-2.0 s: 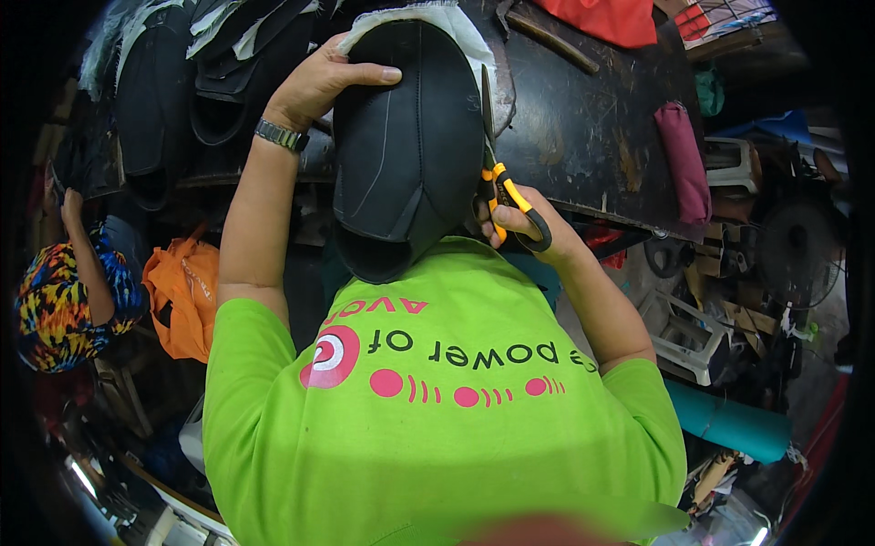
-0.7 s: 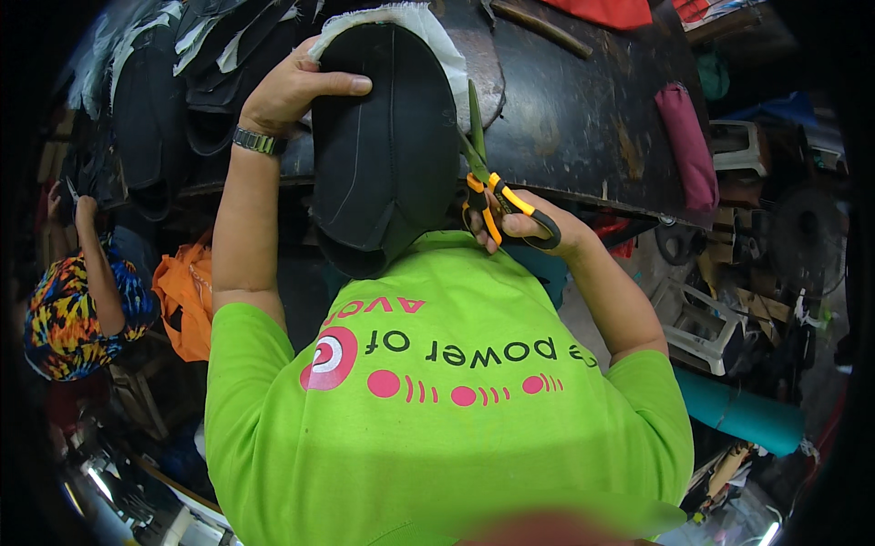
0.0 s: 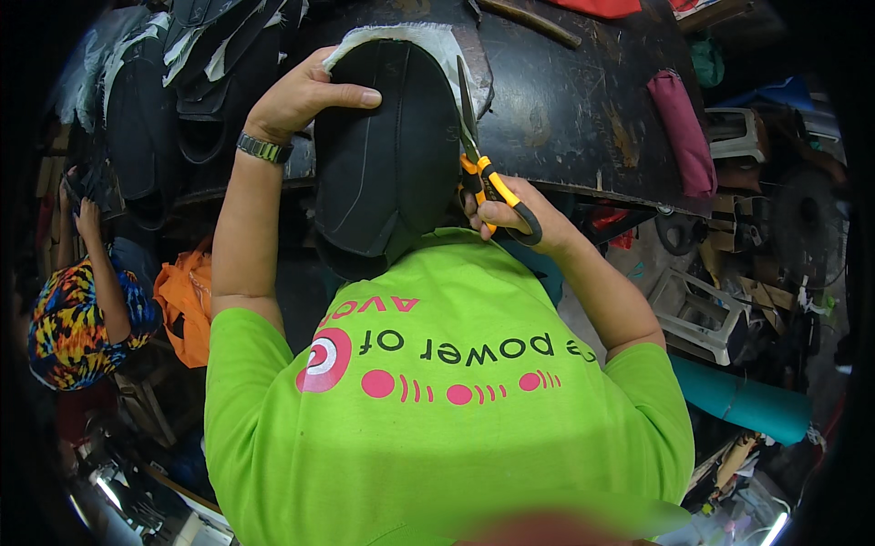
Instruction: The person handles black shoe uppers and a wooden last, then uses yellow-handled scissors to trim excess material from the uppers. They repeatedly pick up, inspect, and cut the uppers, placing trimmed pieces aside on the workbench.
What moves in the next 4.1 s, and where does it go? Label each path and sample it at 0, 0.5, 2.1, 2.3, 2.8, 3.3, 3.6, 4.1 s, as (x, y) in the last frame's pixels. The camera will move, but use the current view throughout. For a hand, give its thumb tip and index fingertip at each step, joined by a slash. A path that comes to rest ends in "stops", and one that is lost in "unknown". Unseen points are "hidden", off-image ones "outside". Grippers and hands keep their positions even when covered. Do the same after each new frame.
black shoe upper with white lining: (387, 150) (388, 150) (407, 169) (414, 158) (421, 160) (422, 165) (421, 168) (423, 114)
yellow and black scissors: (476, 164) (482, 167) (554, 193) (557, 196) (555, 196) (555, 190) (557, 194) (566, 203)
left hand: (373, 102)/(390, 60) (379, 98)/(391, 66) (457, 147)/(471, 129) (467, 142)/(484, 123) (476, 140)/(480, 122) (476, 147)/(489, 128) (475, 150)/(487, 131) (481, 125)/(502, 113)
right hand: (469, 208)/(468, 208) (473, 212)/(481, 214) (558, 239)/(557, 234) (558, 243)/(556, 238) (557, 245)/(547, 234) (551, 238)/(546, 227) (555, 240)/(556, 232) (562, 237)/(565, 248)

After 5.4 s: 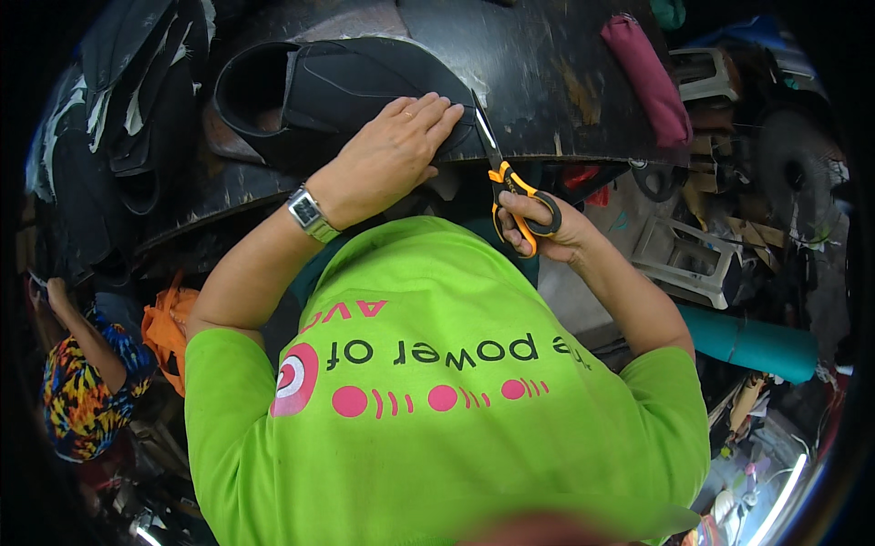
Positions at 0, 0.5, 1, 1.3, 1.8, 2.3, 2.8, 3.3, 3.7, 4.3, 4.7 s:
black shoe upper with white lining: (349, 96) (344, 99) (342, 94) (333, 91) (333, 91) (335, 94) (335, 94) (333, 94) (331, 94) (328, 77) (326, 85)
yellow and black scissors: (500, 172) (500, 172) (498, 176) (498, 169) (477, 167) (477, 167) (479, 167) (474, 162) (476, 162) (483, 174) (468, 154)
left hand: (430, 162)/(456, 109) (466, 143)/(466, 84) (454, 136)/(473, 80) (444, 129)/(466, 67) (430, 134)/(451, 102) (429, 143)/(452, 114) (431, 144)/(451, 116) (432, 142)/(451, 111) (431, 137)/(449, 107) (429, 106)/(453, 78) (430, 130)/(450, 102)
right hand: (502, 190)/(505, 217) (513, 188)/(506, 206) (513, 187)/(502, 209) (520, 183)/(502, 208) (490, 173)/(480, 202) (491, 175)/(479, 200) (493, 171)/(475, 213) (484, 168)/(468, 211) (485, 173)/(474, 217) (493, 186)/(481, 233) (474, 163)/(463, 207)

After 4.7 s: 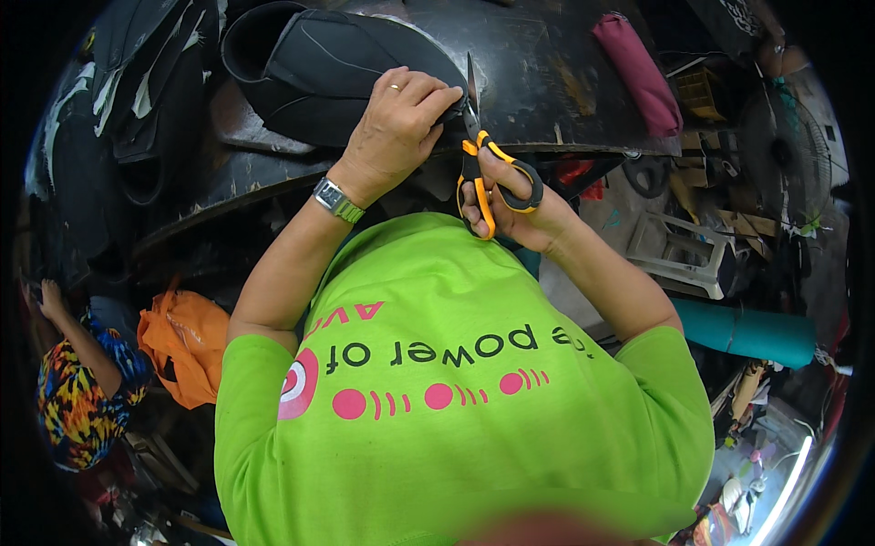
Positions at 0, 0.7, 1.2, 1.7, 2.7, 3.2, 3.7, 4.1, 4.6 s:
black shoe upper with white lining: (338, 75) (337, 80) (332, 82) (320, 82) (294, 76) stops
yellow and black scissors: (476, 141) (479, 153) (475, 156) (465, 156) (423, 148) (423, 153) (441, 152) (428, 144) (435, 145)
left hand: (437, 120)/(458, 92) (428, 126)/(452, 99) (416, 137)/(447, 109) (403, 137)/(428, 108) (374, 124)/(394, 95) (374, 126)/(395, 96) (369, 128)/(393, 98) (368, 131)/(390, 102) (370, 136)/(399, 105)
right hand: (483, 148)/(471, 193) (495, 164)/(483, 192) (490, 160)/(480, 196) (480, 162)/(470, 197) (433, 156)/(429, 194) (433, 165)/(430, 195) (453, 163)/(455, 196) (439, 155)/(436, 182) (449, 150)/(444, 183)

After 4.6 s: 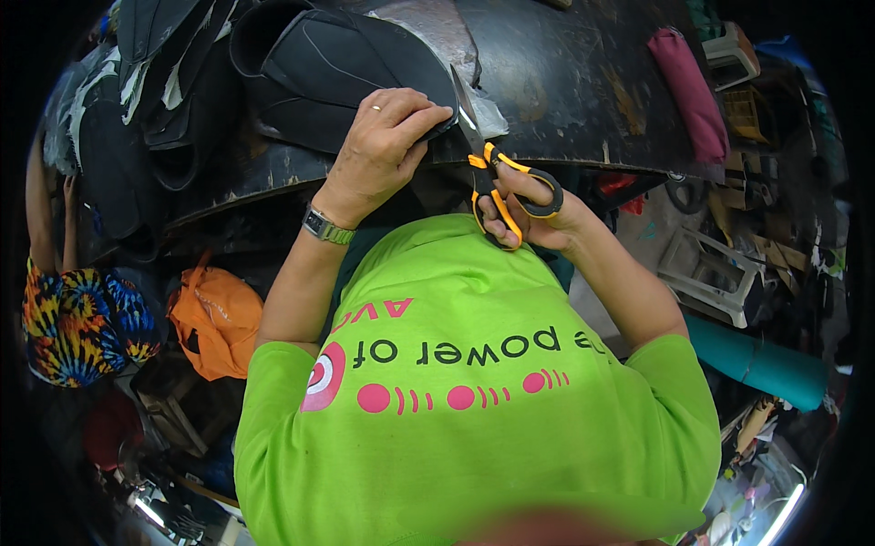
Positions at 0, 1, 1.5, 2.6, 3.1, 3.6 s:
left hand: (414, 137)/(446, 109) (420, 129)/(450, 101) (415, 123)/(440, 94) (408, 103)/(429, 78) (413, 106)/(434, 81) (406, 95)/(425, 68)
right hand: (496, 162)/(487, 193) (500, 165)/(499, 198) (505, 165)/(499, 200) (490, 155)/(487, 200) (483, 161)/(482, 207) (494, 176)/(492, 220)

